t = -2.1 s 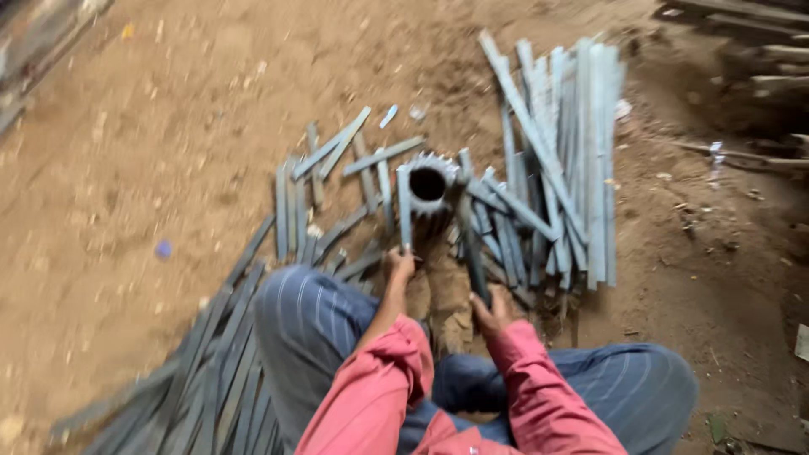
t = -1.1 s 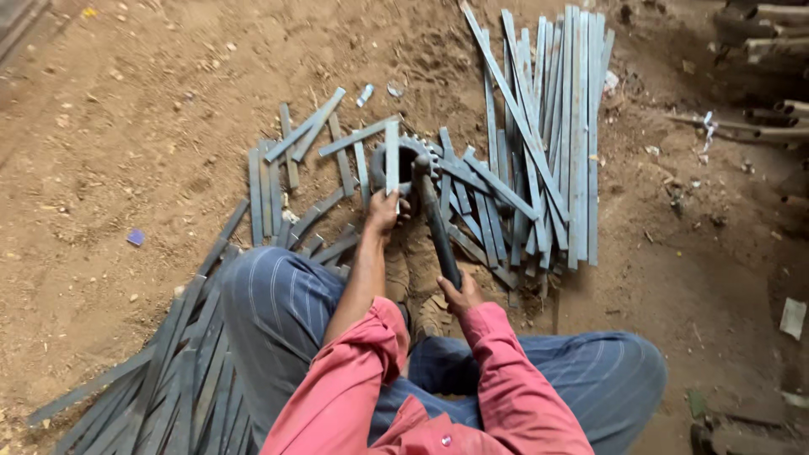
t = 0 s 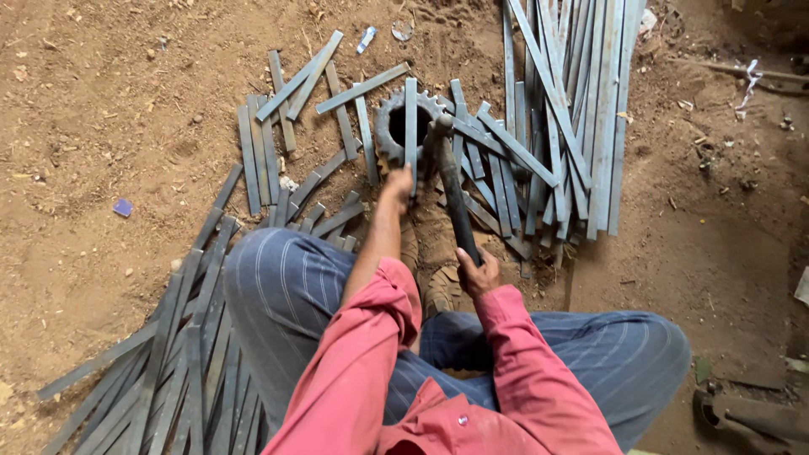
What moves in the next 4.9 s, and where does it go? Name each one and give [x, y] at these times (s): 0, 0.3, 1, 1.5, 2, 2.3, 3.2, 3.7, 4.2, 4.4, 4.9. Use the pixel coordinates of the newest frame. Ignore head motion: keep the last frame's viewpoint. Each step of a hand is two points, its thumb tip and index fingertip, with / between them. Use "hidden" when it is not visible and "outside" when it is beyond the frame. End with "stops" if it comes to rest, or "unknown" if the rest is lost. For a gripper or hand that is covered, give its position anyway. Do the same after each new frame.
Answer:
ball-peen hammer: [454, 190] [472, 163] [447, 141] [454, 182] stops
short blue-grey metal strip: [411, 129] [414, 129] [415, 132] [406, 125] [414, 130] [418, 137] [423, 122] [405, 113] [420, 114] [423, 110] [417, 122]
left hand: [409, 161]/[417, 174] [411, 166]/[416, 185] [414, 175]/[423, 198] [419, 137]/[404, 154] [418, 136]/[426, 146] [414, 139]/[424, 152] [421, 130]/[430, 141] [399, 124]/[410, 137] [412, 120]/[424, 132] [413, 112]/[429, 121] [412, 150]/[421, 156]
right hand: [458, 250]/[461, 257] [473, 248]/[468, 247] [460, 200]/[462, 197] [465, 238]/[466, 238] [465, 236]/[463, 242] [467, 239]/[465, 244] [465, 238]/[462, 243] [465, 235]/[463, 242] [465, 234]/[463, 240] [465, 234]/[463, 241] [460, 237]/[470, 236]

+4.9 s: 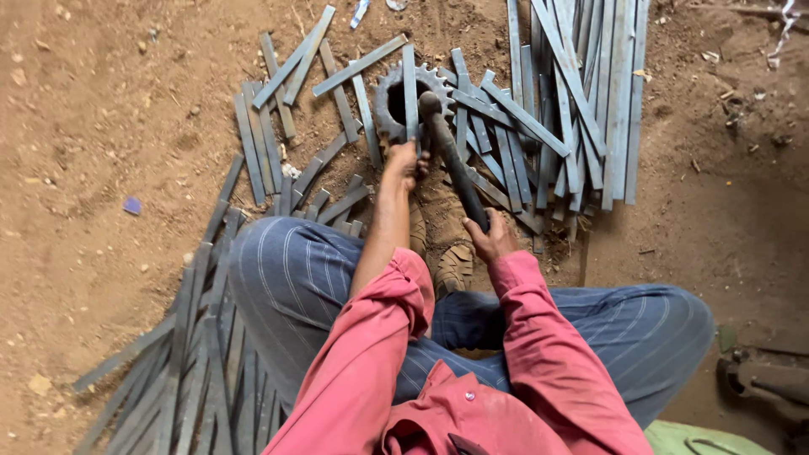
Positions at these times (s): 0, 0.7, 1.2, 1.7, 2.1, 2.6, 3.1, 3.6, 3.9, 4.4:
ball-peen hammer: [453, 161] [438, 143] [441, 92] [447, 154] [462, 164] [457, 164] [456, 158] [460, 157] [471, 119] [458, 146]
short blue-grey metal strip: [411, 101] [413, 97] [411, 120] [390, 126] [405, 51] [395, 109] [395, 100] [396, 102] [399, 100] [401, 111]
left hand: [408, 131]/[418, 137] [412, 140]/[421, 158] [408, 164]/[418, 185] [394, 156]/[391, 172] [409, 112]/[401, 117] [402, 118]/[415, 136] [383, 101]/[401, 125] [399, 137]/[418, 151] [398, 145]/[415, 168] [404, 150]/[413, 166]
right hand: [463, 218]/[474, 216] [456, 212]/[464, 209] [451, 178]/[452, 175] [465, 214]/[472, 212] [475, 217]/[473, 227] [470, 218]/[468, 228] [468, 218]/[465, 227] [461, 228]/[467, 229] [452, 210]/[456, 196] [467, 207]/[472, 206]

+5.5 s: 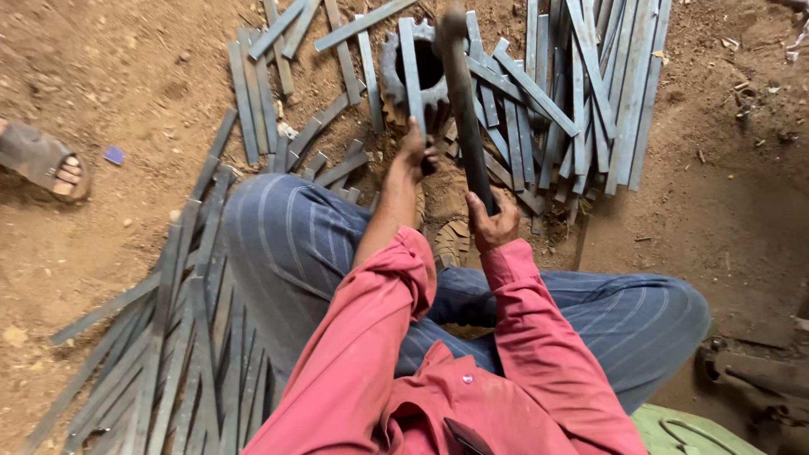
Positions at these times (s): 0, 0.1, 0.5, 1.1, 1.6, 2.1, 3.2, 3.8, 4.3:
ball-peen hammer: [466, 114] [465, 97] [437, 91] [466, 132] [465, 129] [485, 101] [464, 132] stops
short blue-grey metal strip: [412, 78] [412, 77] [412, 91] [415, 70] [424, 53] [409, 69] [420, 63] [422, 46] hidden
left hand: [412, 116]/[432, 136] [408, 121]/[427, 144] [404, 123]/[424, 147] [415, 101]/[421, 105] [420, 56]/[433, 64] [404, 112]/[414, 146] [418, 82]/[432, 89] [436, 76]/[444, 81] [385, 85]/[379, 95]
right hand: [470, 194]/[475, 189] [469, 187]/[472, 179] [452, 169]/[459, 170] [465, 195]/[469, 201] [466, 192]/[468, 199] [470, 187]/[472, 194] [462, 195]/[473, 200] [456, 196]/[462, 204] [460, 199]/[465, 208]

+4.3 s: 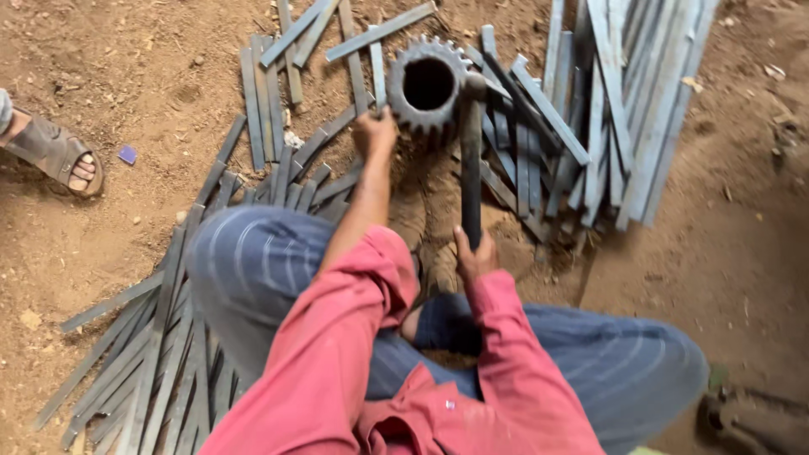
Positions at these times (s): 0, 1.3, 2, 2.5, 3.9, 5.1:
ball-peen hammer: [470, 158] [459, 152] [460, 147] [479, 167] [439, 207] [453, 109]
short brownish-grey metal strip: [354, 57] [400, 83] [407, 77] [405, 76] [426, 74] [421, 51]
left hand: [389, 104]/[383, 114] [395, 119]/[399, 131] [412, 113]/[420, 121] [407, 140]/[400, 148] [426, 105]/[428, 115] [417, 127]/[414, 129]
right hand: [458, 229]/[464, 238] [450, 216]/[455, 228] [448, 213]/[456, 229] [459, 226]/[466, 235] [434, 256]/[450, 258] [465, 195]/[479, 189]

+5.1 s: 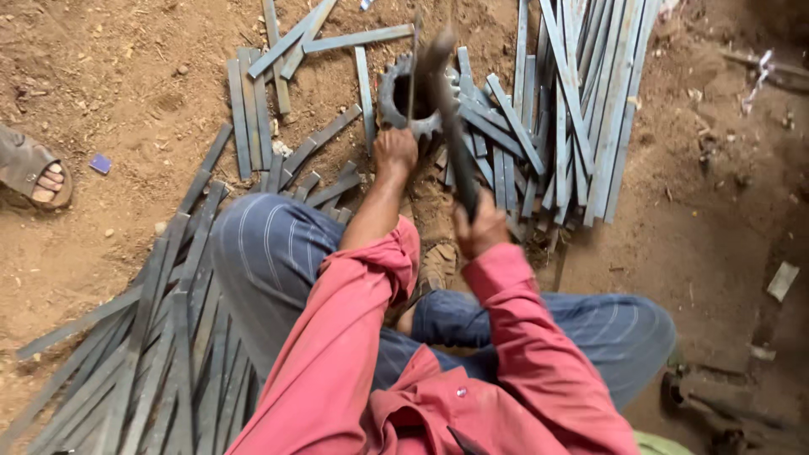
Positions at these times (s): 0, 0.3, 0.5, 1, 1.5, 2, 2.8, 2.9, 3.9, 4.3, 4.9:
ball-peen hammer: [453, 126] [712, 88] [556, 90] [463, 149] [460, 158] [486, 137] [460, 151] [459, 169] [455, 175] [455, 176] [669, 216]
short brownish-grey metal strip: [413, 73] [414, 96] [416, 98] [407, 108] [420, 84] [408, 90] [414, 107] stops
left hand: [409, 144]/[406, 145] [404, 157]/[404, 159] [407, 163]/[405, 165] [405, 161]/[398, 158] [419, 97]/[425, 108] [394, 140]/[394, 152] [409, 152]/[400, 154] [411, 149]/[400, 150] [425, 127]/[424, 148] [415, 134]/[420, 146] [413, 141]/[404, 170]
right hand: [465, 205]/[477, 199] [549, 156]/[566, 143] [479, 161]/[506, 141] [466, 212]/[486, 201] [459, 221]/[473, 217] [468, 209]/[476, 205] [456, 216]/[471, 207] [455, 226]/[471, 215] [446, 233]/[458, 237] [448, 232]/[457, 236] [491, 197]/[501, 186]

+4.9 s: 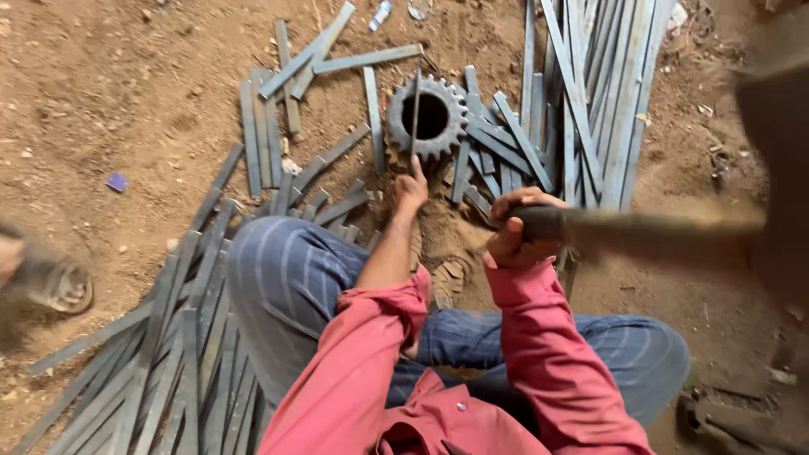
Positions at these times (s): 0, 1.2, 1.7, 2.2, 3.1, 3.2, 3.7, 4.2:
ball-peen hammer: [670, 234] [494, 171] [470, 121] [480, 166] [462, 112] [461, 99] [467, 177] [468, 178]
short brownish-grey metal strip: [416, 116] [417, 96] [423, 110] [430, 102] [424, 129] [424, 131] [418, 123] [419, 110]
left hand: [416, 154]/[408, 182] [421, 142]/[422, 152] [413, 169]/[418, 183] [430, 107]/[435, 123] [422, 177]/[418, 185] [422, 179]/[418, 186] [427, 147]/[413, 152] [421, 129]/[424, 140]
right hand: [495, 214]/[505, 203] [478, 237]/[483, 239] [468, 200]/[476, 200] [476, 225]/[483, 227] [463, 195]/[469, 185] [462, 184]/[471, 171] [466, 238]/[474, 233] [464, 235]/[469, 237]

